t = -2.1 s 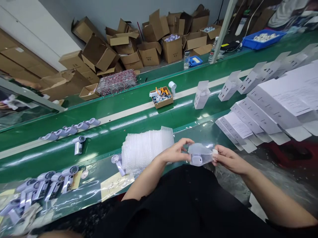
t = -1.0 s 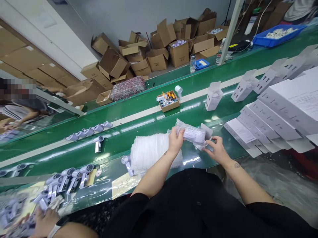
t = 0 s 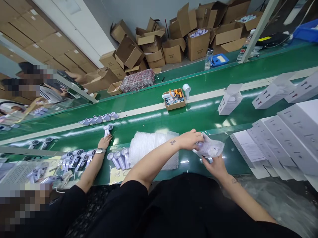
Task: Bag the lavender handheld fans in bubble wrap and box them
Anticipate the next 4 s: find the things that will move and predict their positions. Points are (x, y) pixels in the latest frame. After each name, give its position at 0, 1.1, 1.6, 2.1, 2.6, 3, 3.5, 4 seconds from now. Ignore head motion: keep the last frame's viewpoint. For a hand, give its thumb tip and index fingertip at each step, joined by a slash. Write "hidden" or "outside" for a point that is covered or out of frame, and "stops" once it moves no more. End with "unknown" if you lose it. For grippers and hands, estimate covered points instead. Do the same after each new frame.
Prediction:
lavender handheld fan: (211, 148) (202, 131) hidden hidden hidden hidden hidden hidden
lavender handheld fan: (114, 160) (114, 160) (107, 161) (106, 160) (186, 158) (193, 173) (195, 167) (197, 170)
bubble wrap bag: (211, 147) (202, 130) hidden hidden hidden hidden hidden hidden
bubble wrap bag: hidden hidden hidden hidden (169, 145) (180, 145) (181, 140) (188, 143)
small white product box: (208, 151) (206, 131) (204, 107) stops
left hand: (200, 149)/(205, 144) (203, 152)/(201, 147) (119, 164)/(122, 165) (112, 163)/(117, 165) (170, 165)/(171, 163) (180, 157)/(181, 156) (185, 151)/(186, 153) (182, 157)/(184, 157)

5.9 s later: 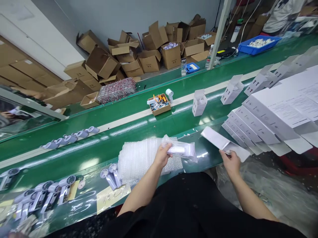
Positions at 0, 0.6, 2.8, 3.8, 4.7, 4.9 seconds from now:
lavender handheld fan: (181, 150) (178, 140) hidden hidden hidden hidden
lavender handheld fan: (108, 178) (108, 178) (102, 179) (198, 168) (196, 170) (197, 173)
bubble wrap bag: (180, 149) (177, 138) hidden hidden hidden hidden
bubble wrap bag: hidden hidden (175, 156) (182, 146) (183, 146) (180, 150)
small white product box: (223, 143) (188, 140) (188, 108) stops
left hand: (172, 143)/(171, 144) (172, 136)/(169, 132) (106, 182)/(110, 183) (184, 159)/(185, 159) (181, 158)/(183, 158) (179, 164)/(184, 164)
right hand: (219, 150)/(225, 150) (186, 151)/(188, 144) unknown

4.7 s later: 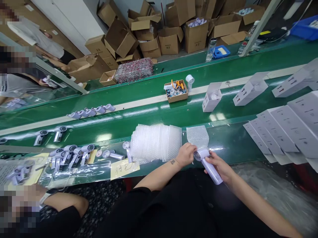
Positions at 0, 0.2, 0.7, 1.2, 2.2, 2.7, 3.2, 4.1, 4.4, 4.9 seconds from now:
lavender handheld fan: (209, 165) (209, 169) (203, 171) (206, 172) (195, 150) (193, 134) (196, 133) (207, 138) (205, 130) hidden
bubble wrap bag: (198, 139) (194, 142) (193, 146) (195, 150) (197, 146) (193, 130) (194, 131) (207, 138) (205, 129) hidden
small white product box: hidden hidden hidden hidden hidden hidden (200, 144) (209, 136) (208, 126) (185, 105)
left hand: (194, 150)/(196, 151) (192, 156)/(196, 156) (195, 160)/(196, 162) (195, 164)/(197, 165) (188, 137)/(187, 140) (183, 127)/(179, 125) (184, 123)/(180, 126) (206, 147)/(208, 137) (202, 147)/(200, 139) (123, 158)/(127, 160)
right hand: (205, 158)/(205, 152) (205, 159)/(206, 154) (204, 162)/(205, 164) (204, 164)/(207, 167) unknown

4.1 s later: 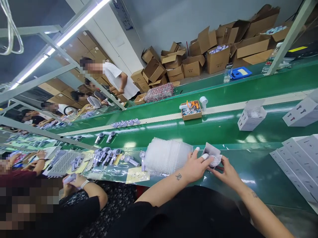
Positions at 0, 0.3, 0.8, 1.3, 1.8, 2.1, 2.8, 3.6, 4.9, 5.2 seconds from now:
lavender handheld fan: (214, 160) (211, 151) hidden hidden hidden hidden hidden hidden hidden hidden
lavender handheld fan: (132, 161) (132, 161) (132, 161) (132, 159) (198, 161) (209, 184) (202, 181) (201, 180) (212, 170) (218, 180)
bubble wrap bag: (214, 159) (211, 150) hidden hidden hidden hidden hidden hidden hidden hidden
bubble wrap bag: hidden hidden hidden hidden (181, 158) (185, 155) (184, 153) (202, 156) (212, 169) (217, 179)
small white product box: (211, 157) (211, 149) (231, 116) stops
left hand: (210, 169)/(213, 158) (205, 168)/(205, 159) (138, 164)/(140, 166) (134, 161)/(136, 163) (178, 176)/(179, 174) (180, 170)/(181, 168) (187, 165)/(187, 164) (190, 166)/(191, 166) (207, 185)/(216, 161) (215, 166)/(212, 165)

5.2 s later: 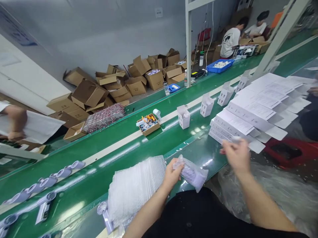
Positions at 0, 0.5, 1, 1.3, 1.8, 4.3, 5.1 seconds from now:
lavender handheld fan: (192, 175) (160, 161) (171, 162) (178, 151) (185, 152) hidden hidden
lavender handheld fan: (105, 216) (105, 216) (105, 216) (105, 216) (105, 216) hidden (185, 186)
bubble wrap bag: (191, 173) (158, 161) (170, 161) (176, 148) (184, 150) hidden hidden
small white product box: hidden (200, 151) (178, 163) (182, 164) (187, 156) (159, 133) (159, 133)
left hand: (185, 163)/(183, 164) (149, 157)/(149, 157) (163, 158)/(161, 158) (171, 142)/(169, 143) (185, 156)/(182, 150) (164, 186)/(164, 187) (164, 179)/(166, 180)
right hand: (220, 143)/(228, 139) (207, 153)/(214, 150) (185, 167)/(182, 159) (184, 167)/(183, 159) (186, 165)/(185, 156) unknown

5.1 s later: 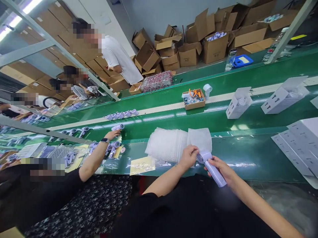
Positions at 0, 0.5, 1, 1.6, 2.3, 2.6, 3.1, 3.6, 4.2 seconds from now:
lavender handheld fan: (212, 168) (212, 164) (217, 166) (224, 155) (212, 143) (216, 134) (237, 134) (235, 139) (229, 138)
bubble wrap bag: (200, 142) (203, 140) (205, 148) (217, 157) (207, 142) (208, 132) (228, 134) (226, 141) (222, 141)
small white product box: hidden hidden hidden hidden (285, 143) (229, 141) (225, 144) (224, 141) (221, 140)
left hand: (197, 151)/(198, 153) (205, 160)/(206, 161) (215, 158)/(211, 159) (212, 163)/(213, 141) (195, 131)/(195, 134) (199, 130)/(196, 127) (226, 137)/(225, 136) (230, 149)/(223, 139) (216, 143)/(214, 141)
right hand: (208, 160)/(208, 157) (211, 157)/(214, 156) (217, 157)/(218, 158) (228, 155)/(224, 157) (278, 153)/(286, 156) (225, 153)/(226, 146) (219, 150)/(224, 141) stops

